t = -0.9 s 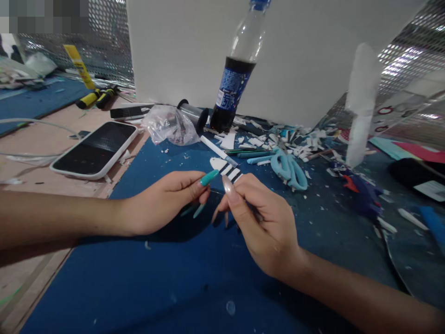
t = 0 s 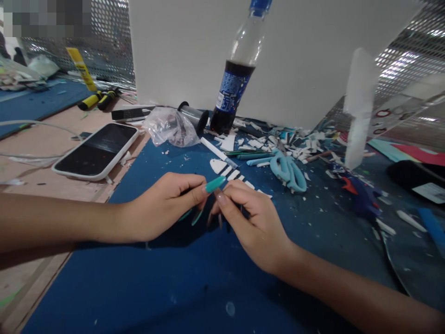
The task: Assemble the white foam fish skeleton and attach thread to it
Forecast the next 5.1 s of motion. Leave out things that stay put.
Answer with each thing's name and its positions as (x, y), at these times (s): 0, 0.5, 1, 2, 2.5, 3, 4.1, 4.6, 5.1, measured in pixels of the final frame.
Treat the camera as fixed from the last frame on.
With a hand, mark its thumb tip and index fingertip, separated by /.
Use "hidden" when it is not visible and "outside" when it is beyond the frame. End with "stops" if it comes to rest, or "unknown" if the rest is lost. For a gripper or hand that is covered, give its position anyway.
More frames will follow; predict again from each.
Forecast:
thin dark thread: (214, 194) (204, 188) (209, 194) (231, 215) (231, 211) (231, 214) (215, 188) stops
left hand: (214, 187)/(200, 210) (199, 171)/(184, 195) (207, 182)/(187, 205) (206, 188)/(200, 188) (203, 182)/(194, 191) (205, 179)/(195, 195) (210, 176)/(200, 199) (213, 178)/(203, 200) (212, 179)/(196, 202)
right hand: (219, 194)/(217, 220) (216, 196)/(213, 224) (209, 211)/(218, 224) (230, 177)/(234, 200) (234, 175)/(236, 197) (235, 175)/(234, 198) (228, 189)/(226, 213) (226, 190)/(225, 215) (220, 188)/(222, 212)

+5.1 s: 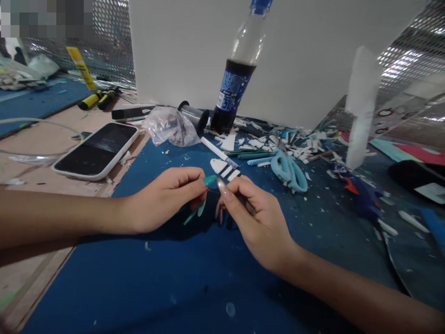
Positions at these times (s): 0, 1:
left hand: (212, 179)/(196, 202) (203, 185)/(190, 201)
right hand: (221, 188)/(222, 212) (218, 203)/(225, 232)

